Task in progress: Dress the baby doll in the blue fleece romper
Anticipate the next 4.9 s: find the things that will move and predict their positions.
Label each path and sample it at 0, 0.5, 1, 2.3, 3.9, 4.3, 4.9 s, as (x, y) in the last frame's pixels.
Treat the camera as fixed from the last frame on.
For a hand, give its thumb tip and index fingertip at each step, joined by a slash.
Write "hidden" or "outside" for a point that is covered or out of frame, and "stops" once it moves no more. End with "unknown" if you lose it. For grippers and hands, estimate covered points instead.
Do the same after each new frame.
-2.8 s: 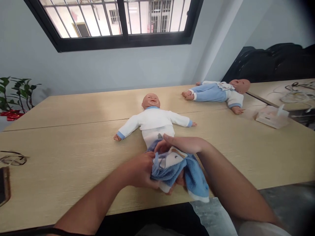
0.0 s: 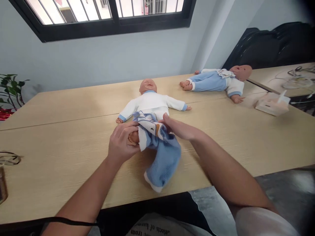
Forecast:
baby doll in white top: (153, 111) (156, 112) (158, 114) (158, 122) stops
blue fleece romper: (161, 146) (163, 123) (162, 131) (171, 146) (163, 138) (160, 142) (163, 148)
left hand: (143, 137)/(139, 129) (150, 153)/(146, 144) (148, 163)/(146, 163) (168, 126)/(167, 123) (164, 123)/(167, 118) unknown
right hand: (157, 119)/(151, 132) (172, 100)/(172, 107) (177, 124)/(171, 117) (188, 106)/(181, 107) (172, 120)/(166, 122) (167, 140)/(161, 136) (170, 139)/(164, 137)

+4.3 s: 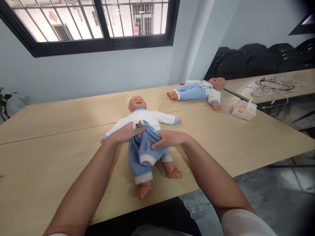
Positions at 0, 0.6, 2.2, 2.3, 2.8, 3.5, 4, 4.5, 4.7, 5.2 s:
baby doll in white top: (145, 131) (145, 131) (144, 128) (144, 128) (141, 129) (143, 126) stops
blue fleece romper: (145, 149) (149, 157) (152, 170) (154, 170) (158, 174) (156, 159) (153, 155) (154, 149) (156, 147) (158, 143)
right hand: (151, 147)/(147, 144) (154, 146)/(149, 145) (164, 123)/(162, 128) (160, 120)/(157, 123) (151, 137)/(153, 117) (156, 143)/(153, 121) (154, 135)/(154, 120) (153, 132)/(155, 120) (153, 134)/(155, 122) (159, 127)/(153, 126)

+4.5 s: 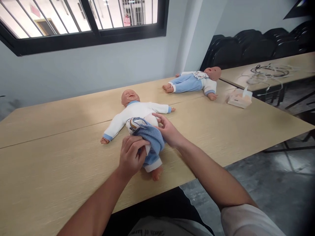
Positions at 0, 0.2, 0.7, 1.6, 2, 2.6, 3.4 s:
blue fleece romper: (149, 141) (151, 139) (154, 135) (152, 143) (152, 143) (153, 147) (154, 133)
left hand: (143, 144)/(148, 144) (144, 144)/(149, 142) (150, 145)/(147, 134) (163, 156)/(166, 149) (148, 143)/(149, 137) (135, 131)/(137, 130) (134, 132)/(134, 131)
right hand: (150, 126)/(152, 114) (150, 128)/(152, 116) (156, 120)/(150, 120) (175, 150)/(172, 135) (180, 154)/(179, 145) (163, 174)/(163, 160) (189, 155)/(192, 147)

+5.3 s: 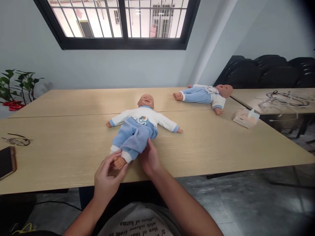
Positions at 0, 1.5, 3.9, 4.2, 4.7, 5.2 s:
baby doll in white top: (139, 125) (141, 127) (149, 124) (150, 124) (151, 127) (152, 127)
blue fleece romper: (134, 136) (131, 138) (147, 131) (149, 133) (148, 133) (146, 127)
left hand: (125, 164)/(121, 155) (113, 168)/(107, 154) (154, 150)/(160, 160) (152, 169)/(151, 178) (148, 165)/(146, 178) (141, 122)/(145, 118)
right hand: (147, 138)/(143, 137) (141, 158)/(142, 150) (157, 141)/(165, 129) (160, 145)/(171, 133) (147, 123)/(150, 116) (152, 119)/(151, 120)

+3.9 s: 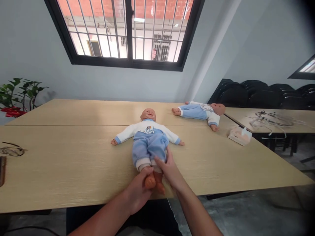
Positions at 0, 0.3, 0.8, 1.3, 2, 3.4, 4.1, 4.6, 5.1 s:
blue fleece romper: (150, 147) (151, 150) (152, 153) (152, 153) (150, 151) (148, 151) (146, 149) (148, 152) (147, 150)
left hand: (154, 167)/(160, 177) (152, 187)/(149, 197) (147, 183)/(144, 198) (141, 136)/(145, 132) (140, 136)/(141, 131) (135, 130)/(134, 129) (136, 132)/(135, 134) (139, 137)/(137, 136) (134, 129)/(135, 133)
right hand: (157, 156)/(164, 144) (160, 161)/(169, 148) (147, 137)/(150, 130) (152, 133)/(151, 134) (147, 129)/(144, 131) (141, 132)/(139, 129) (141, 135)/(140, 129) (145, 127)/(144, 128) (143, 123)/(143, 127)

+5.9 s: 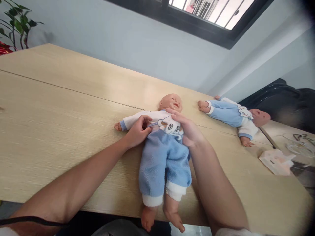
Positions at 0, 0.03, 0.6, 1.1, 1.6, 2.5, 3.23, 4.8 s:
baby doll in white top: (165, 138) (165, 138) (165, 139) (168, 138) (172, 146) (168, 151) (167, 146) (164, 135)
blue fleece romper: (165, 159) (165, 159) (164, 162) (164, 158) (161, 164) (156, 168) (157, 163) hidden
left hand: (153, 127)/(151, 122) (153, 126)/(150, 122) (149, 124)/(149, 124) (148, 125)/(150, 122) (148, 125)/(149, 123) (148, 123)/(149, 122) (150, 121)/(147, 129) (131, 109)/(128, 118)
right hand: (170, 115)/(164, 110) (170, 115)/(165, 110) (145, 114)/(137, 111) (155, 111)/(143, 107) (174, 125)/(162, 125) (156, 131)/(158, 132) (152, 115)/(156, 123) unknown

